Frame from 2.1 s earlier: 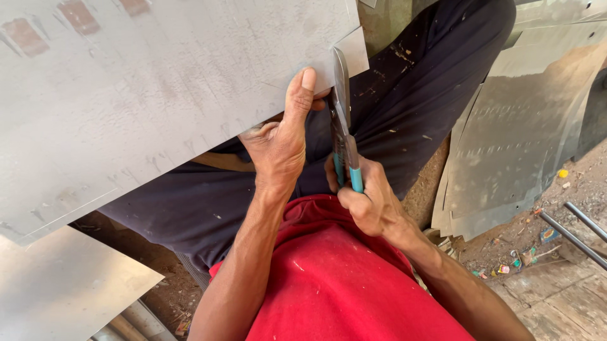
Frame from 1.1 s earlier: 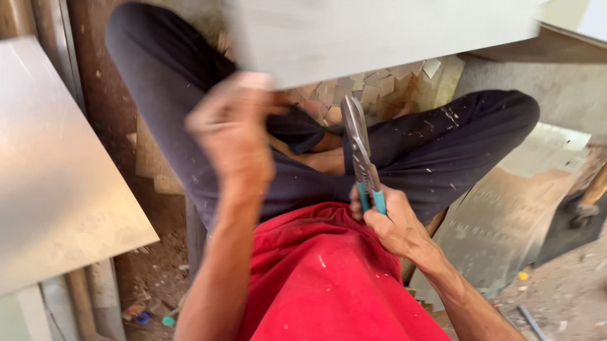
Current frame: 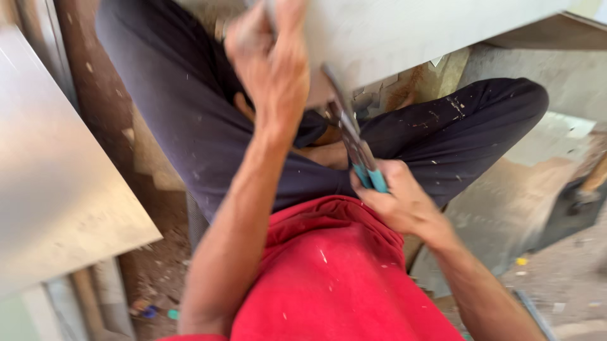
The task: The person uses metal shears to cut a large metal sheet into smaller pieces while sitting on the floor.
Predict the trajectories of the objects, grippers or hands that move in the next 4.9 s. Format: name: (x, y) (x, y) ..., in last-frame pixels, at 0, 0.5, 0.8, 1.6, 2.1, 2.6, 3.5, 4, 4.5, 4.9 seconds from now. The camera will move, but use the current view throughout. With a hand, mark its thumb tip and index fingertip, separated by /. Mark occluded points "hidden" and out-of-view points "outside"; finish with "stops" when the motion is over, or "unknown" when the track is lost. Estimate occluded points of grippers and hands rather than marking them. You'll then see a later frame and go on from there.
metal shears with teal handles: (353, 135) (409, 139) (410, 134) (424, 156) (384, 154) (330, 128) (353, 147) (403, 141) (399, 137) (392, 155)
large metal sheet with gray paint and square patches: (408, 33) (313, 29) (319, 30) (275, 23) (335, 25) (411, 22) (390, 41) (312, 35) (322, 38) (278, 41)
left hand: outside/(284, 31) (418, 72)/(412, 66) (420, 73)/(416, 70) (441, 87)/(408, 59) (274, 71)/(265, 59) (286, 80)/(284, 70) (284, 13)/(286, 62) (412, 78)/(407, 74) (410, 83)/(407, 79) (415, 89)/(376, 68)
right hand: (366, 194)/(362, 190) (395, 197)/(377, 163) (396, 192)/(379, 156) (406, 199)/(400, 192) (385, 201)/(375, 197) (342, 200)/(316, 164) (373, 204)/(355, 186) (390, 201)/(371, 161) (385, 192)/(376, 177) (399, 196)/(399, 190)

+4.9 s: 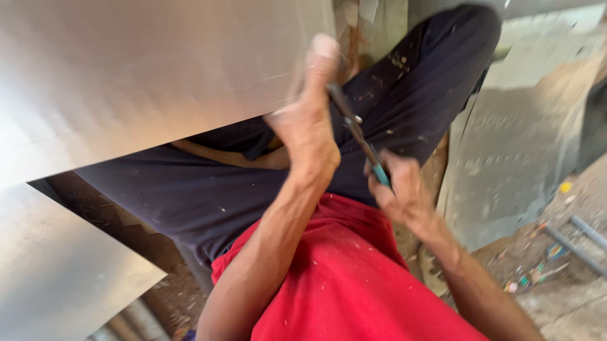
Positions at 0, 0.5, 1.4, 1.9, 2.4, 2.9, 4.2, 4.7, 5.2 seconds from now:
metal shears with teal handles: (358, 134) (376, 114) (283, 117) (295, 127) (383, 105) (380, 101) (317, 121) (368, 121) (288, 126)
large metal sheet with gray paint and square patches: (156, 71) (152, 53) (288, 5) outside (209, 31) (214, 43) outside outside hidden
left hand: (330, 66)/(289, 54) (64, 125)/(65, 110) (202, 86)/(205, 77) (142, 18)/(166, 72) (361, 32)/(363, 24) (360, 47)/(361, 36) (166, 92)/(161, 69) (204, 22)/outside (183, 78)/(182, 61)
right hand: (376, 177)/(377, 170) (373, 172)/(364, 169) (304, 184)/(290, 162) (320, 182)/(321, 177) (369, 178)/(349, 139) (367, 165)/(358, 159) (336, 174)/(324, 169) (359, 170)/(350, 160) (315, 195)/(289, 169)

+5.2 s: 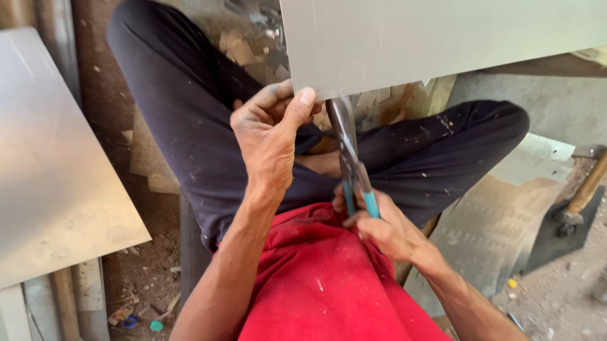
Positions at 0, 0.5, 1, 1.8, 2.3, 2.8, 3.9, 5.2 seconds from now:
metal shears with teal handles: (350, 159) (343, 142) (340, 147) (415, 168) (405, 172) (397, 175) (360, 152) (416, 156)
large metal sheet with pale blue stripe: (432, 40) (405, 44) (412, 54) (358, 67) (380, 61) (342, 62) (429, 63) (346, 52)
left hand: (306, 94)/(304, 80) (310, 90)/(307, 81) (286, 23)/(283, 71) (425, 118)/(420, 114) (424, 110)/(408, 102) (374, 117)/(363, 97) (334, 103)/(331, 96) (431, 102)/(425, 100)
right hand: (359, 224)/(334, 195) (348, 206)/(331, 179) (346, 201)/(344, 200) (398, 222)/(387, 187) (410, 211)/(407, 207) (397, 220)/(394, 215) (364, 209)/(351, 196) (399, 205)/(390, 181)

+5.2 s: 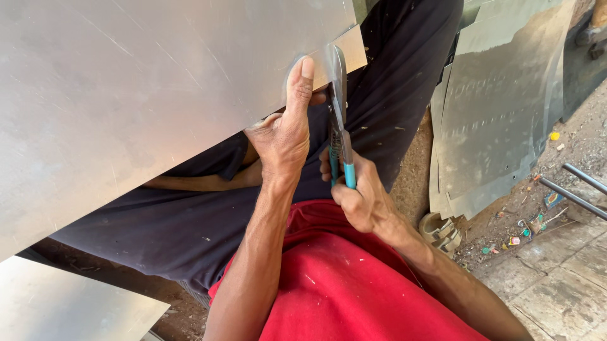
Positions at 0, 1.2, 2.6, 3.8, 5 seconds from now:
metal shears with teal handles: (340, 123) (335, 138) (236, 152) (327, 120) (249, 146)
large metal sheet with pale blue stripe: (152, 90) (142, 74) (165, 60) (115, 102) (96, 100)
left hand: (307, 69)/(305, 64) (68, 186)/(59, 176) (33, 70)/(94, 114) (257, 81)/(252, 76) (139, 145)/(145, 130)
right hand: (342, 189)/(327, 163) (351, 191)/(343, 187) (270, 214)/(273, 208) (351, 164)/(350, 165) (287, 212)/(257, 183)

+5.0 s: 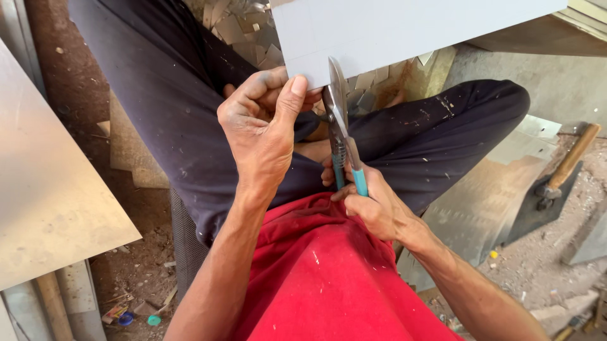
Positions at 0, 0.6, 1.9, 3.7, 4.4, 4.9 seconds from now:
metal shears with teal handles: (341, 133) (347, 131) (396, 132) (399, 116) (361, 129) (357, 120)
large metal sheet with pale blue stripe: (403, 28) (394, 37) (342, 32) hidden hidden hidden
left hand: (300, 81)/(301, 72) (301, 73)/(301, 73) (403, 78)/(398, 71) outside (323, 59)/(322, 47) (318, 61)/(317, 54)
right hand: (352, 203)/(325, 168) (356, 185)/(351, 183) (381, 188)/(371, 172) (387, 177)/(376, 169) (371, 201)/(340, 171) (370, 185)/(345, 159)

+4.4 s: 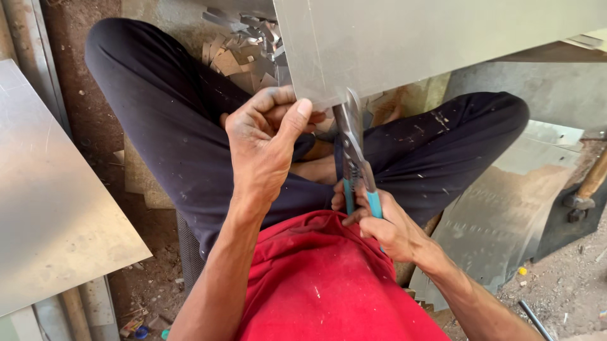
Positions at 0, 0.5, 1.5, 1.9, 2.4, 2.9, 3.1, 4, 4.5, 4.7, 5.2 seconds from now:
metal shears with teal handles: (356, 156) (350, 149) (399, 172) (403, 165) (404, 175) (396, 176) (358, 172) (343, 148) (371, 169) (399, 160) (390, 142)
large plain gray metal sheet: (417, 40) (398, 47) (321, 56) (330, 57) (310, 60) (323, 59) (395, 57) (403, 55) (379, 51) (281, 37) (283, 50)
left hand: (307, 104)/(308, 93) (304, 105)/(305, 98) (414, 112)/(408, 111) (415, 112)/(409, 108) (441, 104)/(415, 90) (305, 110)/(298, 95) (296, 107)/(291, 97) (313, 107)/(304, 97) (317, 46)/(320, 73) (374, 81)/(368, 82) (393, 90)/(387, 82)
right hand: (366, 225)/(338, 196) (363, 211)/(341, 185) (387, 231)/(370, 196) (391, 220)/(379, 196) (403, 220)/(398, 214) (389, 223)/(378, 218) (369, 235)/(348, 209) (349, 206)/(343, 202) (383, 218)/(362, 199) (384, 221)/(367, 188) (374, 200)/(362, 170)

